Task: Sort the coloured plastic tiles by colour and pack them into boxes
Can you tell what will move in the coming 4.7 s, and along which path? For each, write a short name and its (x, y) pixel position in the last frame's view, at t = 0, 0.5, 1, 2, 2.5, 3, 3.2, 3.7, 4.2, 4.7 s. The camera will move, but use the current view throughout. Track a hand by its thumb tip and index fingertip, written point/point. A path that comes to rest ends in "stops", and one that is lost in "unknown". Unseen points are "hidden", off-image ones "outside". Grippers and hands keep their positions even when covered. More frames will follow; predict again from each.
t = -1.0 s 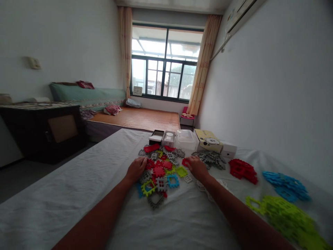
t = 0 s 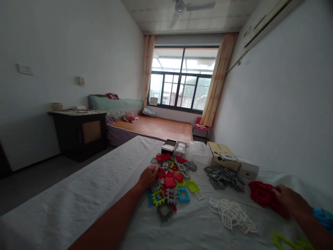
blue square frame tile: (183, 195) (183, 195) (183, 195) (189, 196) (191, 188) (197, 191) (196, 188) (326, 216) hidden hidden
red toothed tile: (170, 182) (170, 182) (170, 182) (170, 182) (170, 182) (170, 182) (170, 182) (170, 180) (176, 179) (192, 190)
left hand: (159, 167)/(161, 171) (159, 167)/(161, 171) (161, 168)/(163, 169) (169, 175)/(172, 176) (175, 191)/(178, 185) (174, 193)/(178, 184) (173, 189)/(178, 182) (175, 185)/(179, 183) (172, 183)/(180, 175) (182, 192)/(184, 185)
right hand: (273, 189)/(274, 193) (192, 196)/(187, 186) (202, 187)/(198, 183) (195, 203)/(190, 194) (198, 190)/(194, 188) (201, 188)/(198, 186) (201, 187)/(199, 185) (332, 215)/outside (251, 190)/(247, 187) (199, 191)/(196, 190)

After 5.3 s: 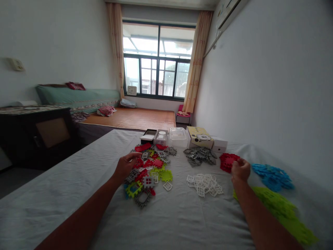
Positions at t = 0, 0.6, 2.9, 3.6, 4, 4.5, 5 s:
red plastic tile: hidden (146, 166) (234, 159) hidden hidden hidden hidden
red triangle tile: hidden hidden hidden (142, 174) (146, 170) (181, 166) (252, 165)
left hand: (139, 158)/(141, 155) (145, 174)/(146, 164) (142, 164)/(145, 164) (141, 171)/(143, 169) (149, 169)/(151, 168) (158, 178)/(162, 174) (156, 175)/(160, 175)
right hand: (234, 161)/(239, 158) (200, 167)/(194, 161) (233, 160)/(236, 154) (198, 169)/(192, 164) (187, 171)/(183, 168) (189, 167)/(187, 167) (255, 165)/(257, 164)

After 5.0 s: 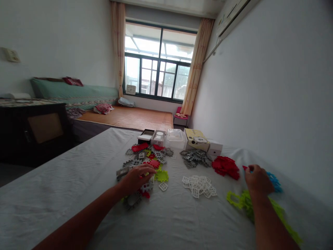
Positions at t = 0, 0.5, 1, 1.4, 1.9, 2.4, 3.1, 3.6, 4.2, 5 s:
red triangle tile: (246, 168) (245, 160) hidden hidden hidden hidden hidden hidden hidden hidden
red triangle tile: hidden hidden (137, 185) (137, 184) (146, 169) (162, 186) (230, 170) hidden hidden hidden
red triangle tile: hidden hidden (145, 194) (145, 194) (145, 194) (145, 194) (145, 194) (145, 191) (152, 175) (232, 169)
left hand: (153, 175)/(157, 175) (149, 171)/(153, 170) (140, 175)/(143, 173) (132, 191)/(147, 179) (143, 172)/(146, 173) (160, 190)/(163, 182) (151, 176)/(156, 173) (146, 200)/(153, 186) (151, 174)/(151, 174) (154, 174)/(156, 173)
right hand: (249, 168)/(250, 167) (246, 161)/(244, 159) (187, 174)/(183, 172) (185, 176)/(181, 175) (183, 177)/(180, 176) (168, 184)/(165, 183) (234, 171)/(234, 168) (193, 169)/(189, 166) (178, 179)/(175, 175) (235, 166)/(237, 167)

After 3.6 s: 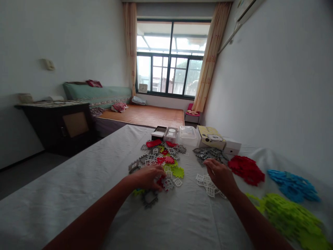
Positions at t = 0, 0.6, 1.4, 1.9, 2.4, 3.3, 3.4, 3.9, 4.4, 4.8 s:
red triangle tile: (160, 183) (167, 169) (252, 170) hidden hidden hidden hidden hidden hidden hidden
red triangle tile: hidden hidden hidden (152, 167) (157, 164) (190, 165) (213, 156) (260, 172) (268, 166) hidden
left hand: (161, 192)/(167, 179) (165, 168)/(165, 168) (168, 168)/(170, 167) (155, 159)/(158, 157) (157, 168)/(158, 166) (171, 176)/(177, 169) (169, 174)/(175, 169) (168, 171)/(173, 169) (160, 161)/(165, 160) (158, 167)/(162, 161)
right hand: (208, 166)/(203, 163) (192, 174)/(188, 171) (256, 166)/(258, 167) (230, 161)/(226, 156) (205, 169)/(200, 167) (198, 165)/(195, 164) (220, 157)/(218, 156) (268, 171)/(268, 170) (272, 165)/(269, 163) (213, 163)/(210, 160)

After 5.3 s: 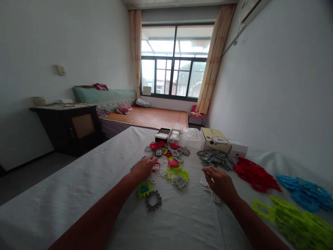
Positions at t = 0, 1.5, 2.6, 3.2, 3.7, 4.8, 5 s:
red toothed tile: (173, 164) (173, 164) (173, 164) (174, 164) (170, 167) (260, 167) hidden
small red tile: (157, 164) (165, 165) (274, 174) hidden hidden hidden hidden
left hand: (153, 168)/(159, 163) (164, 163)/(167, 163) (173, 176)/(178, 174) (168, 172)/(176, 164) (170, 173)/(168, 166) (172, 171)/(176, 169) (167, 166)/(171, 164)
right hand: (206, 173)/(203, 171) (201, 175)/(196, 174) (278, 176)/(281, 178) (224, 165)/(221, 162) (207, 170)/(204, 169) (265, 166)/(265, 164) (260, 169)/(257, 166)

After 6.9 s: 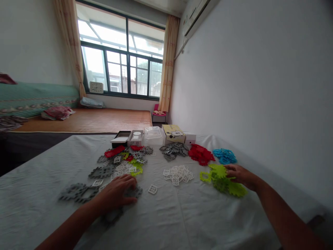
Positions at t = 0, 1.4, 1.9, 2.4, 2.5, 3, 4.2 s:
grey toothed frame tile: (134, 192) (124, 190) (124, 193) (140, 185) (147, 178) (162, 152) hidden
lime green frame tile: (136, 168) (136, 168) (136, 168) (136, 168) (136, 168) (136, 168) (174, 163)
left hand: (136, 200)/(133, 192) (121, 188)/(124, 185) (124, 205)/(131, 183) (140, 197)/(142, 177) (137, 190)/(140, 176) (121, 177)/(126, 174) unknown
right hand: (227, 172)/(222, 168) (195, 171)/(195, 166) (151, 184)/(147, 184) (146, 185)/(145, 180) (153, 175)/(153, 172) (163, 156)/(161, 153) (177, 158)/(176, 158)

